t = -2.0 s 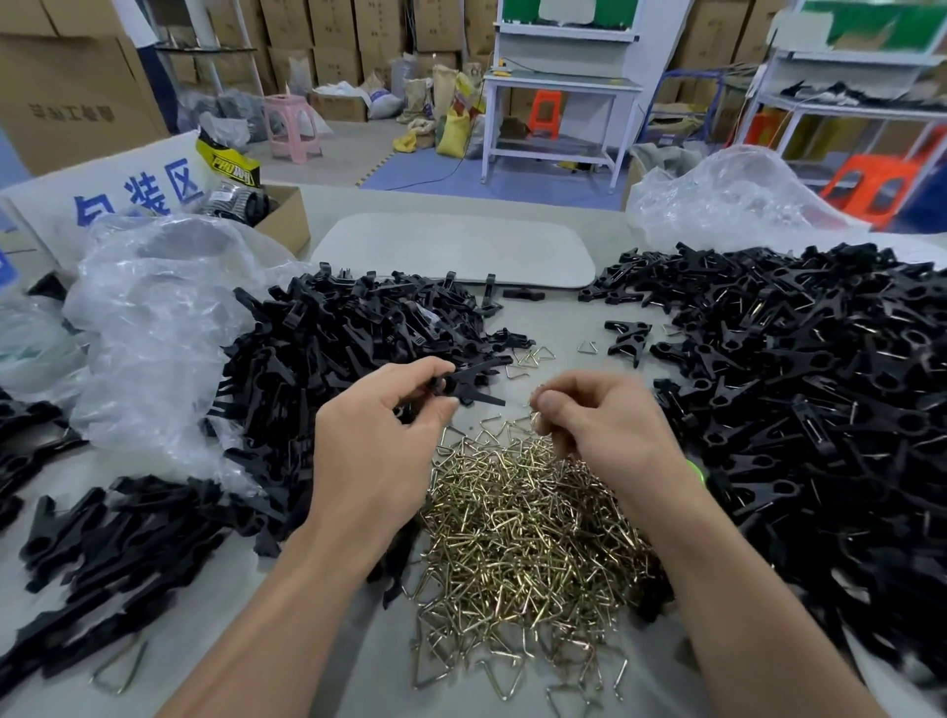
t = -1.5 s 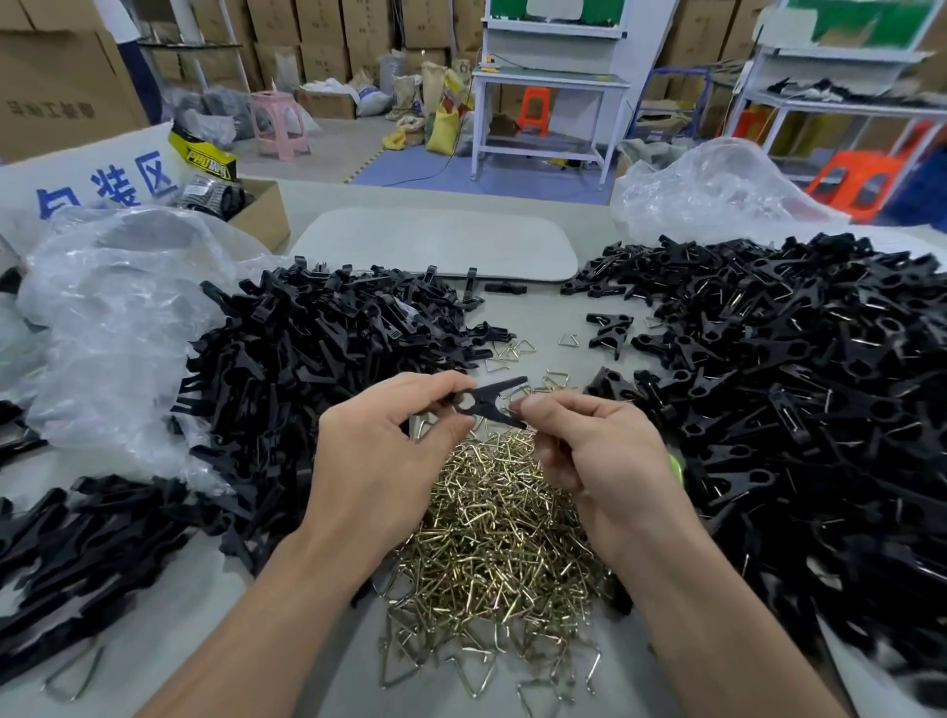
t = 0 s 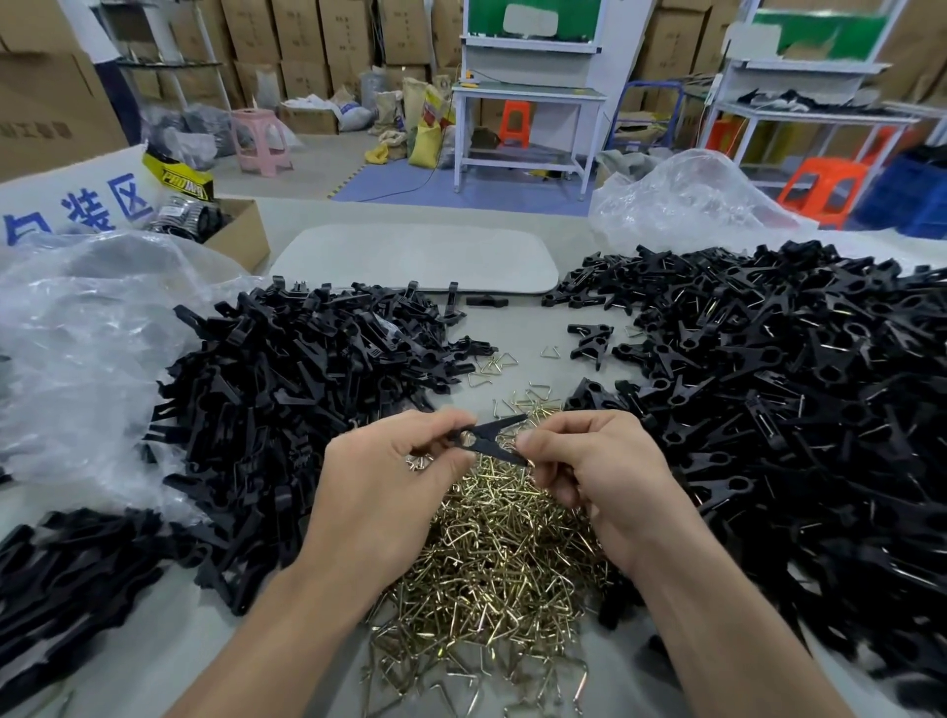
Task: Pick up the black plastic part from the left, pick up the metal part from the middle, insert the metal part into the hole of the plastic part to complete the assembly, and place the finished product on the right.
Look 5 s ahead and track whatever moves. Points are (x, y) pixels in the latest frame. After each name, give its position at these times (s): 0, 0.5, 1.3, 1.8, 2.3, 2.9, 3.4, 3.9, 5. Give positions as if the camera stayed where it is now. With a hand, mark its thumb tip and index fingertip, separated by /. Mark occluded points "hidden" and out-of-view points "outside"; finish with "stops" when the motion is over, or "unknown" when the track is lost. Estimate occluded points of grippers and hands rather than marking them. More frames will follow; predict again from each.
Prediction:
black plastic clamp: (487, 438) (492, 442) (499, 441) (536, 422) hidden hidden hidden hidden hidden
black plastic clamp: hidden hidden hidden hidden hidden hidden (435, 407) (459, 451) (461, 442)
left hand: (476, 454)/(486, 417) (478, 451)/(486, 402) (484, 458)/(492, 407) (388, 404)/(392, 345) (335, 402)/(326, 345) (338, 417)/(362, 389) (427, 406)/(439, 358) (456, 445)/(471, 405) (443, 432)/(461, 395)
right hand: (509, 444)/(522, 458) (513, 451)/(532, 462) (505, 454)/(461, 439) (525, 431)/(513, 424) (749, 312)/(630, 295) (424, 385)/(406, 384) (499, 430)/(504, 404) (497, 442)/(511, 425) (464, 462)/(481, 458)

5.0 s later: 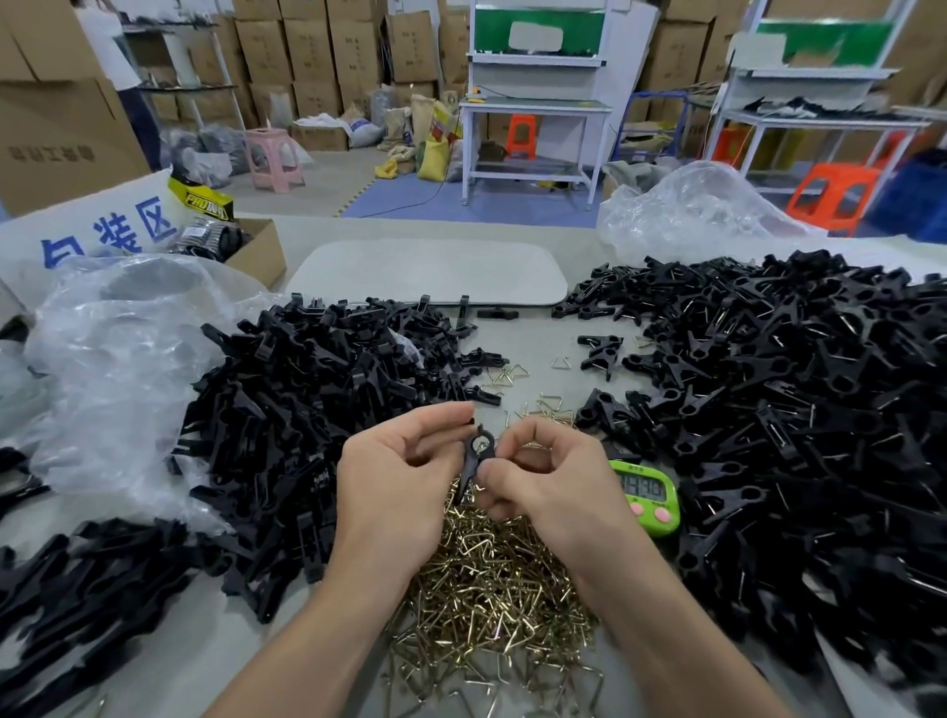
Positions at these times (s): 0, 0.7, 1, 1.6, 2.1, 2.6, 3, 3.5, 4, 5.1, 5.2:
black plastic clamp: (476, 453) (491, 448) (489, 449) (501, 458) (466, 423) (453, 417) (454, 421) (456, 424) (451, 416) stops
left hand: (458, 443)/(476, 407) (485, 463)/(488, 427) (485, 468)/(490, 424) (484, 462)/(496, 410) (460, 433)/(474, 413) (444, 426)/(454, 410) (444, 428)/(454, 413) (447, 431)/(460, 412) (444, 422)/(454, 398) stops
right hand: (479, 473)/(496, 469) (492, 476)/(505, 466) (496, 473)/(505, 473) (497, 475)/(509, 471) (538, 433)/(524, 410) (535, 433)/(533, 457) (524, 446)/(523, 463) (518, 485)/(537, 465) (544, 412)/(549, 479) (523, 451)/(519, 463) (515, 457)/(517, 446)

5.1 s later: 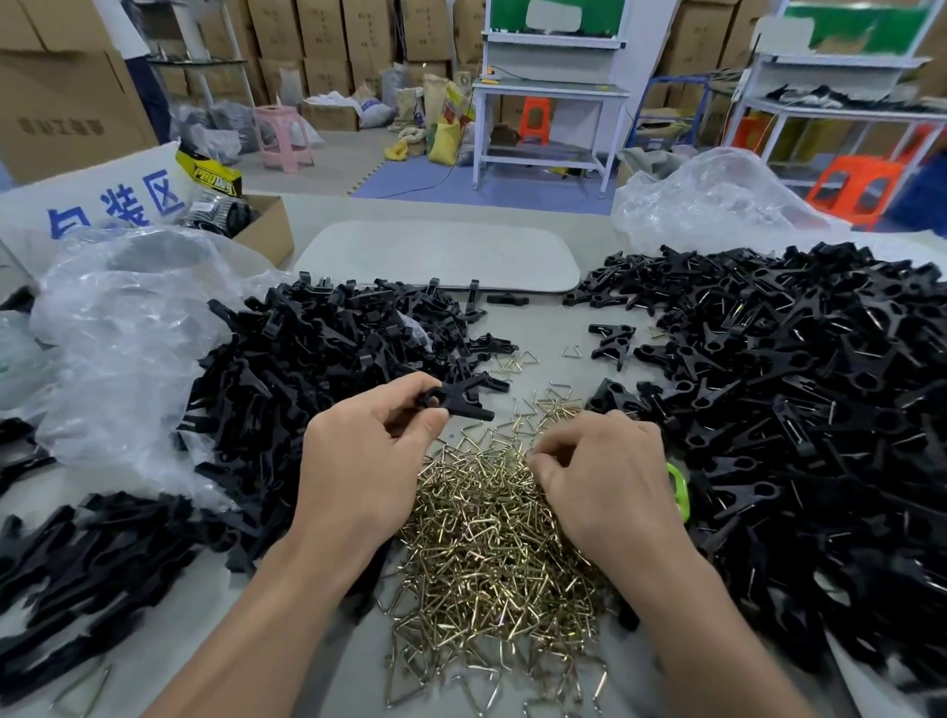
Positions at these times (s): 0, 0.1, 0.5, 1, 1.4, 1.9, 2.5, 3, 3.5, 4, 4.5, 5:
black plastic clamp: (456, 398) (457, 400) (460, 403) (459, 404) (477, 413) (471, 409) (493, 422) (503, 428) (507, 430) (511, 443) (535, 437) hidden
brass wire spring: hidden hidden hidden (549, 430) (543, 421) (545, 433) (520, 430) (527, 435) (529, 436) hidden hidden hidden
left hand: (446, 404)/(457, 384) (447, 406)/(458, 386) (451, 408)/(466, 390) (450, 409)/(464, 391) (465, 427)/(478, 399) (460, 420)/(470, 385) (479, 437)/(485, 390) (484, 441)/(490, 399) (487, 443)/(494, 405) (491, 455)/(507, 395) (386, 395)/(399, 346) (415, 425)/(402, 374)
right hand: (530, 439)/(526, 451) (521, 445)/(524, 434) (526, 441)/(534, 450) (549, 424)/(552, 427) (557, 418)/(551, 402) (550, 429)/(550, 434) (518, 440)/(533, 448) (525, 447)/(544, 452) (528, 446)/(554, 462) (509, 452)/(472, 435) (526, 451)/(503, 438) (487, 394)/(482, 345)

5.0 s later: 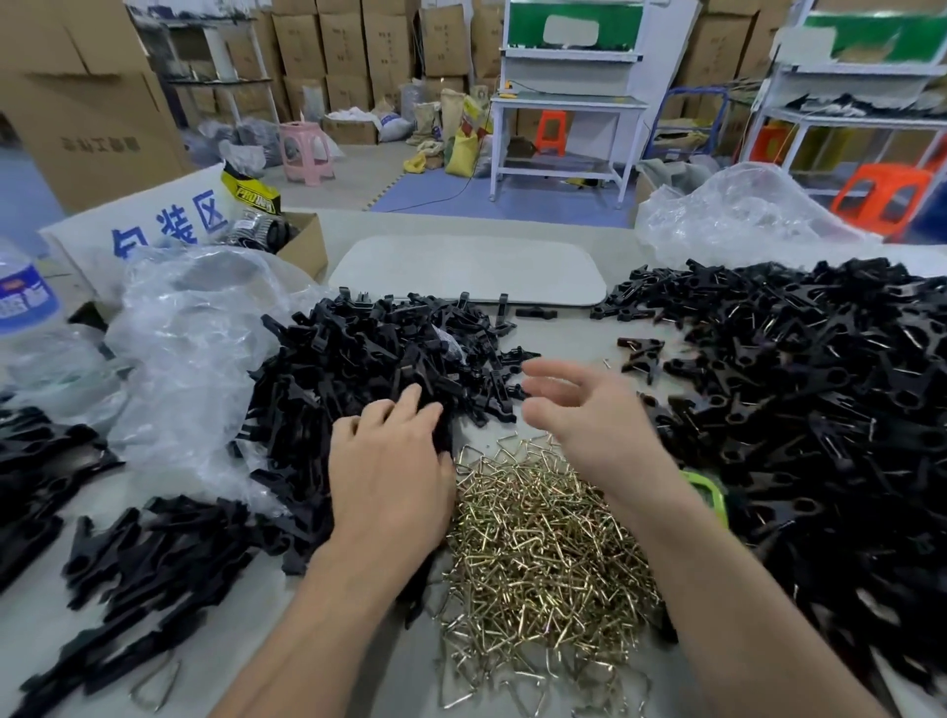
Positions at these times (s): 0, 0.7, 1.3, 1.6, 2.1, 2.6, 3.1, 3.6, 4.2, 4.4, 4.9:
black plastic clamp: hidden hidden (490, 413) (532, 445) (531, 443) (525, 440) (528, 457) (539, 461) (549, 471) stops
left hand: (453, 435)/(440, 385) (433, 414)/(434, 376) (487, 419)/(488, 366) (536, 456)/(551, 406) (526, 451)/(539, 410) (520, 429)/(530, 396) (533, 445)/(538, 414) (548, 458)/(539, 425) (533, 454)/(541, 428) (538, 449)/(537, 424) (546, 453)/(534, 421)
right hand: (523, 406)/(518, 359) (504, 435)/(485, 420) (539, 418)/(533, 385) (547, 435)/(535, 432) (547, 465)/(529, 446) (520, 459)/(536, 448) (522, 465)/(517, 446) (524, 475)/(519, 469) (515, 480)/(526, 486) (518, 473)/(521, 472) (521, 468)/(527, 452)

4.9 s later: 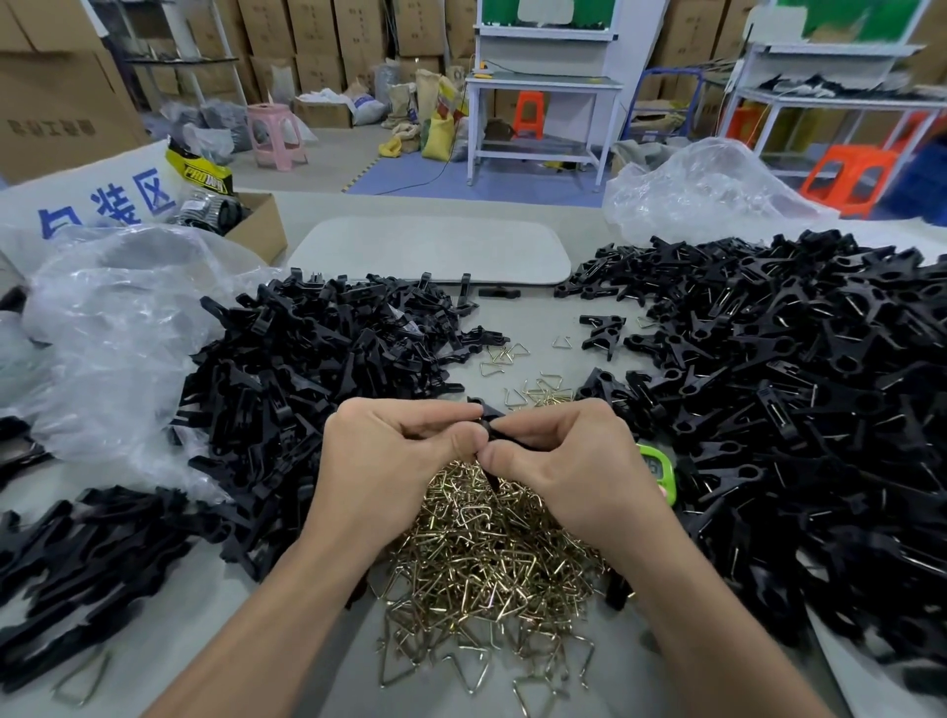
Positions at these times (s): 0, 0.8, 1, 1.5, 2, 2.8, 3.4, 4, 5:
black plastic clamp: (494, 440) (496, 431) (499, 438) (450, 395) (455, 399) (473, 412) (485, 415) (492, 422) (545, 401)
brass wire spring: hidden hidden hidden hidden (507, 438) (521, 417) (509, 413) (513, 422) hidden
left hand: (490, 428)/(479, 396) (491, 453)/(509, 399) (498, 458)/(509, 405) (468, 413)/(444, 382) (468, 418)/(450, 384) (470, 430)/(466, 380) (480, 439)/(478, 388) (489, 442)/(491, 390) (397, 412)/(410, 349)
right hand: (467, 444)/(470, 427) (495, 436)/(491, 437) (505, 429)/(502, 433) (493, 458)/(491, 468) (518, 430)/(518, 429) (537, 410)/(536, 408) (512, 416)/(523, 415) (513, 438)/(530, 430) (533, 417)/(513, 395)

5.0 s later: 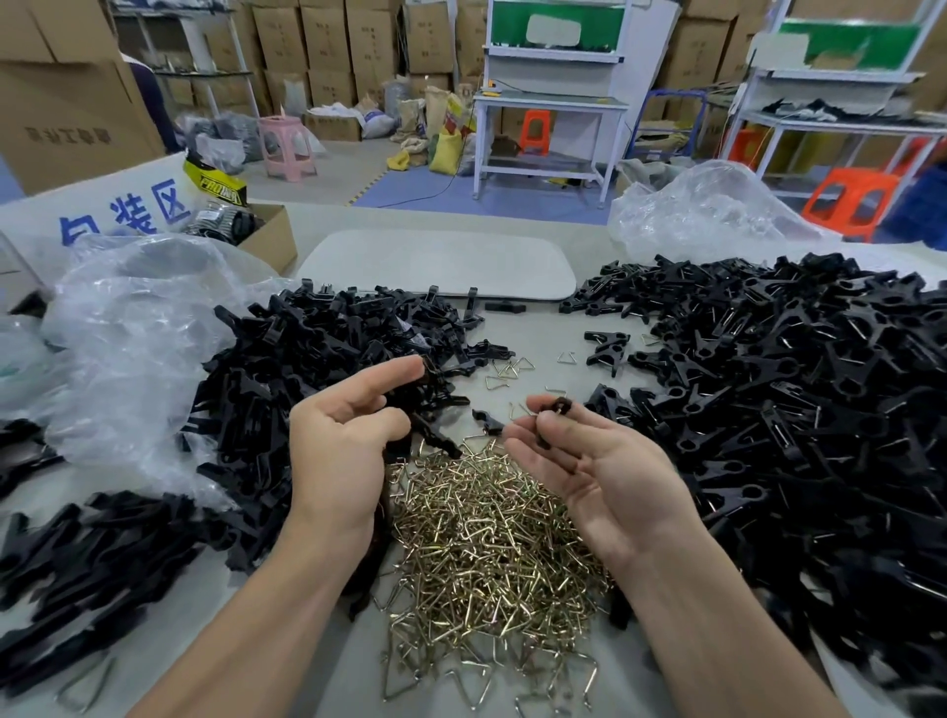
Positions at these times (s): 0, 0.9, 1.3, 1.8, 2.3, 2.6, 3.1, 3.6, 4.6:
black plastic clamp: hidden (431, 427) (440, 427) (427, 408) (474, 433) (480, 460) (475, 458) (486, 441) (462, 410)
black plastic clamp half: (488, 423) (493, 426) (476, 445) (469, 419) hidden hidden hidden hidden hidden
left hand: (405, 424)/(420, 362) (432, 449)/(433, 426) (462, 429)/(462, 381) (453, 424)/(437, 372) (492, 454)/(479, 398) (492, 483)/(492, 437) (478, 469)/(484, 419) (486, 439)/(488, 397) (462, 430)/(470, 398)
right hand: (540, 432)/(520, 409) (488, 430)/(490, 424) (496, 446)/(482, 439) (488, 419)/(474, 431) (490, 445)/(466, 451) (493, 464)/(474, 481) (492, 451)/(476, 463) (479, 463)/(477, 452) (517, 436)/(509, 454)

